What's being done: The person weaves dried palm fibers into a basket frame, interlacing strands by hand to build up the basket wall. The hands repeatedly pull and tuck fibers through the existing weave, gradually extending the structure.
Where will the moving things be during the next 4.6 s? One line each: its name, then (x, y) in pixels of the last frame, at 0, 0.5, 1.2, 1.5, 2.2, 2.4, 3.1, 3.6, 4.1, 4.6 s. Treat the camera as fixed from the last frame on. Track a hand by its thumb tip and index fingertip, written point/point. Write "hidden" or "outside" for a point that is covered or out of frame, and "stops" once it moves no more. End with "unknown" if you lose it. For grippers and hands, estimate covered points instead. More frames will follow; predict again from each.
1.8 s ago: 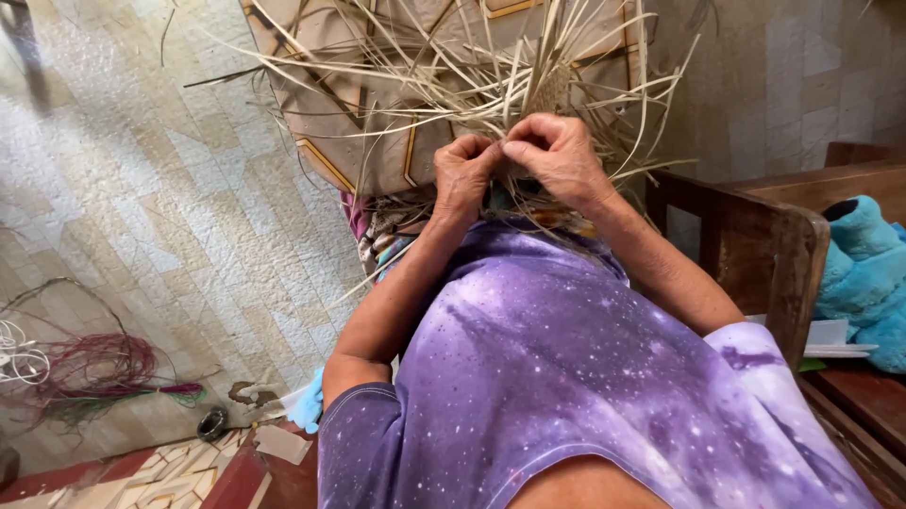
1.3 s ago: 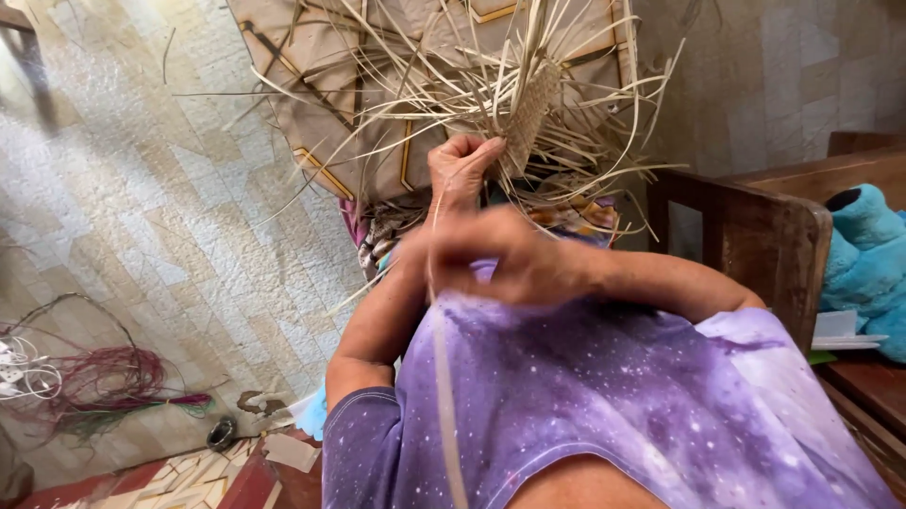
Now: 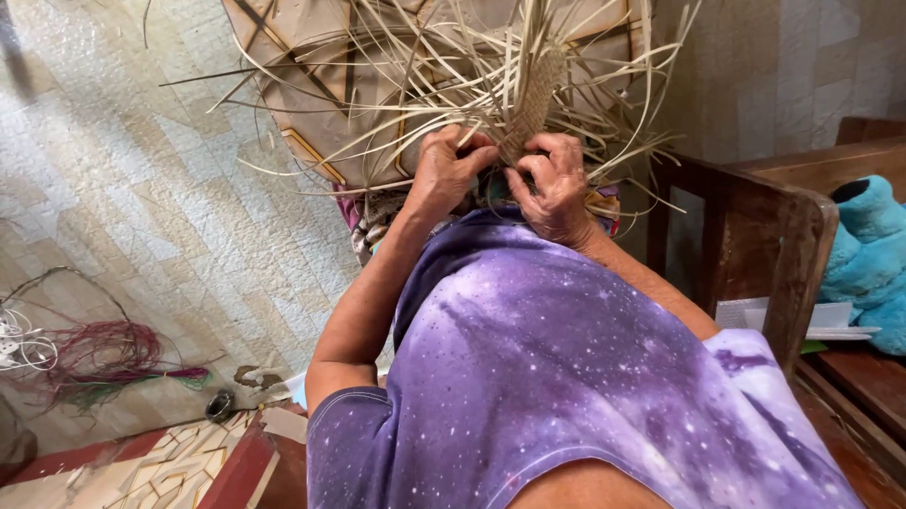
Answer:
partly woven palm-fiber basket with loose strands: (531, 99) (543, 96) (548, 92) (549, 91) (552, 97) stops
left hand: (497, 148)/(493, 145) (503, 152)/(506, 150) (510, 142)/(502, 146) (511, 143)/(524, 144) (516, 145)/(521, 141) (518, 149)/(523, 144) (522, 145)/(523, 140) (521, 153)/(521, 148) stops
right hand: (507, 166)/(521, 170) (509, 142)/(501, 137) (507, 129)/(508, 129) (506, 121)/(509, 123) (544, 159)/(537, 148) (550, 168)/(543, 172) (534, 173)/(531, 168) (528, 144)/(516, 138) (535, 139)/(522, 136) (528, 156)/(538, 155)

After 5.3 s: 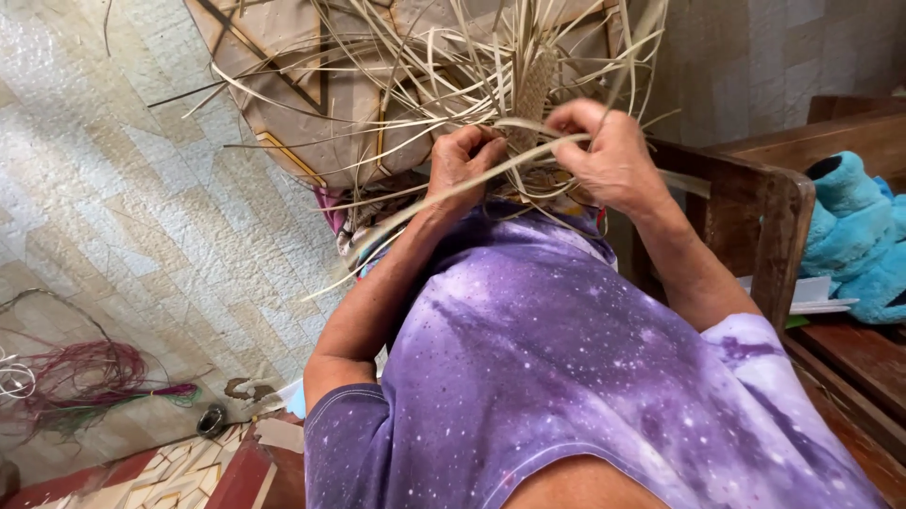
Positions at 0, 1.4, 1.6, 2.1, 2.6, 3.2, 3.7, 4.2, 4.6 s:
partly woven palm-fiber basket with loose strands: (531, 93) (528, 82) (529, 82) (525, 86) (508, 99) (521, 83) (519, 72) (512, 70) (509, 79)
left hand: (504, 144)/(505, 146) (494, 139)/(487, 152) (494, 139)/(500, 136) (492, 125)/(491, 134) (493, 127)/(485, 147) (499, 122)/(491, 121) (485, 116)/(482, 107) (487, 104)/(485, 118) (496, 99)/(467, 139)
right hand: (554, 149)/(550, 125) (523, 134)/(511, 124) (507, 123)/(502, 110) (519, 142)/(520, 143) unknown

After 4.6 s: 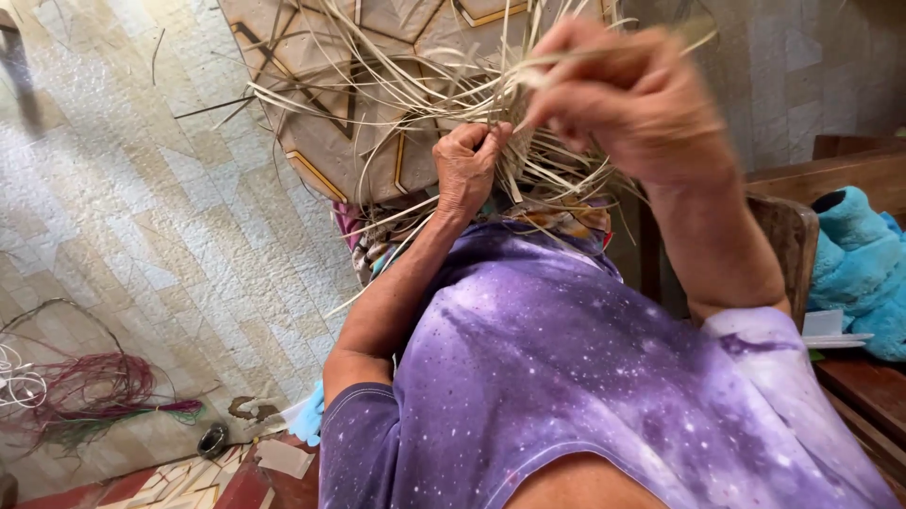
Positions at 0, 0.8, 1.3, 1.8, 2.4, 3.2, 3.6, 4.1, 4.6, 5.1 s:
partly woven palm-fiber basket with loose strands: (518, 102) (525, 107) (526, 119) (510, 121) (513, 114) (517, 122) (519, 126) stops
left hand: (507, 124)/(479, 159) (469, 158)/(469, 160) (495, 153)/(487, 157) (489, 174)/(485, 174) (492, 169)/(495, 161) (496, 169)/(499, 169) (497, 168)/(499, 166) stops
right hand: (551, 101)/(538, 109) (497, 188)/(512, 180) (506, 182)/(518, 178) (503, 190)/(512, 180) (485, 156)/(470, 148) (507, 188)/(499, 187) (522, 183)/(526, 179) (510, 186)/(521, 197) (518, 199)/(518, 192) (523, 191)/(518, 186)

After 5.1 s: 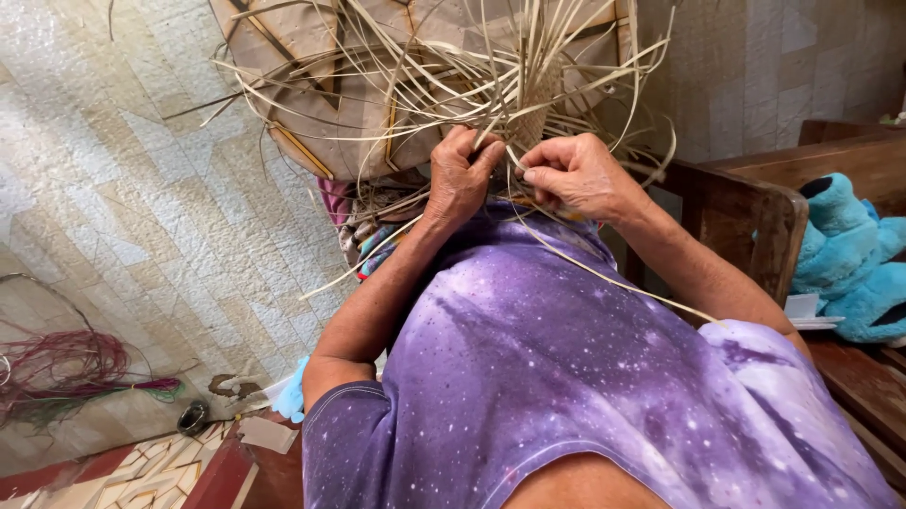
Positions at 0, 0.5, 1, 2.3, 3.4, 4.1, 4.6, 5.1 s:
partly woven palm-fiber basket with loose strands: (529, 102) (525, 91) (526, 82) (521, 93) (514, 84) (443, 46) (463, 73) (469, 88)
left hand: (502, 143)/(502, 143) (496, 143)/(495, 140) (497, 145)/(500, 136) (495, 142)/(488, 146) (486, 137)/(485, 131) (439, 98)/(438, 112) (462, 107)/(441, 137) (466, 119)/(454, 143)
right hand: (524, 174)/(519, 168) (511, 150)/(501, 131) (501, 127)/(489, 117) (508, 164)/(511, 162) (488, 133)/(482, 110) (616, 71)/(629, 63) (498, 241)/(482, 216) unknown

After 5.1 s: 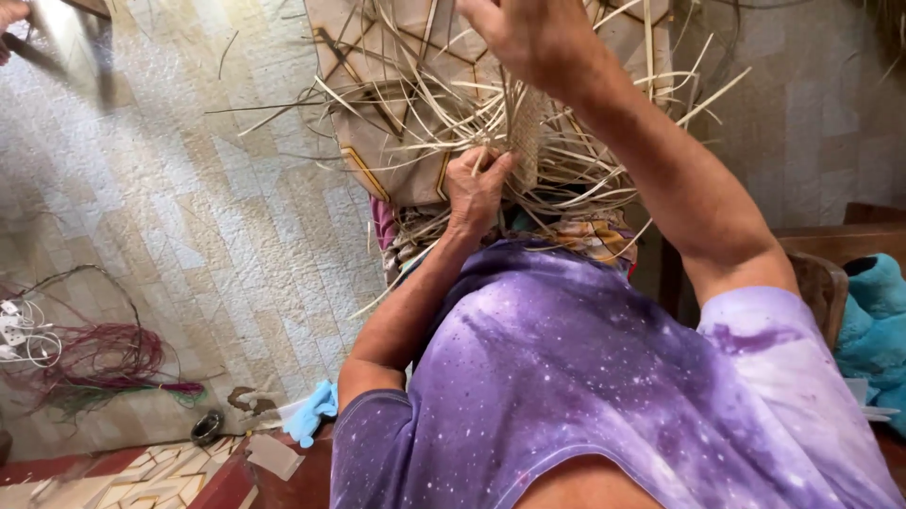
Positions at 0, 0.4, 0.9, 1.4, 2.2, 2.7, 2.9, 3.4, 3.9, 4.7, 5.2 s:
left hand: (514, 153)/(501, 172) (508, 151)/(501, 161) (501, 148)/(494, 147) (500, 141)/(498, 154) (505, 132)/(499, 150) (502, 208)/(494, 220) (507, 189)/(499, 184) (496, 161)/(493, 158) (499, 166)/(496, 163) (506, 165)/(503, 176) (504, 175)/(508, 169)

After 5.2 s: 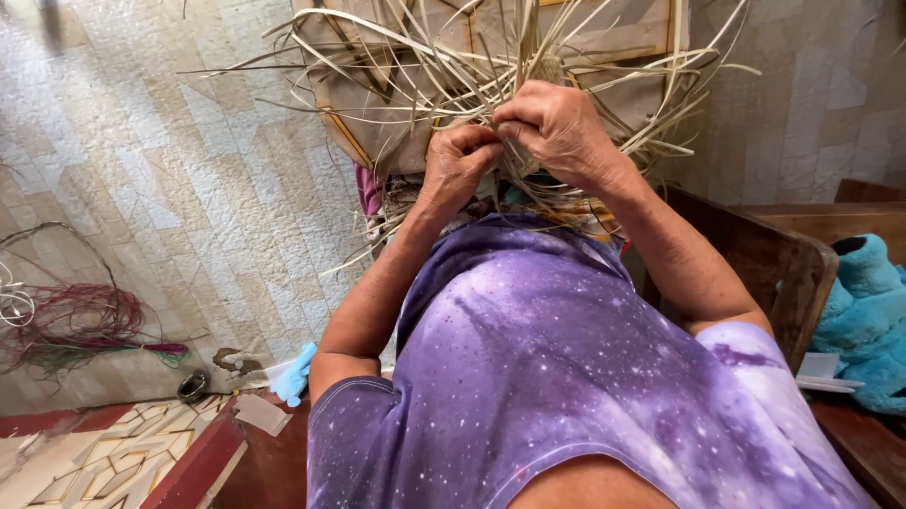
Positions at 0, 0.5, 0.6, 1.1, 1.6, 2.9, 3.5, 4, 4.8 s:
partly woven palm-fiber basket with loose strands: (537, 88) (534, 94) (534, 97) (543, 104) (544, 107) (539, 101) (549, 103) (543, 101) (542, 99)
left hand: (501, 149)/(505, 143) (498, 139)/(504, 137) (501, 141)/(508, 138) (509, 141)/(510, 145) (513, 143)/(514, 145) (505, 137)/(503, 149) (520, 141)/(513, 150) (511, 136)/(504, 147) (508, 130)/(500, 146)
right hand: (495, 125)/(491, 120) (505, 162)/(512, 155) (504, 166)/(510, 159) (545, 157)/(538, 151) (533, 169)/(521, 164) (517, 166)/(525, 159) (532, 163)/(539, 159) (529, 138)/(517, 125) (523, 153)/(539, 158)

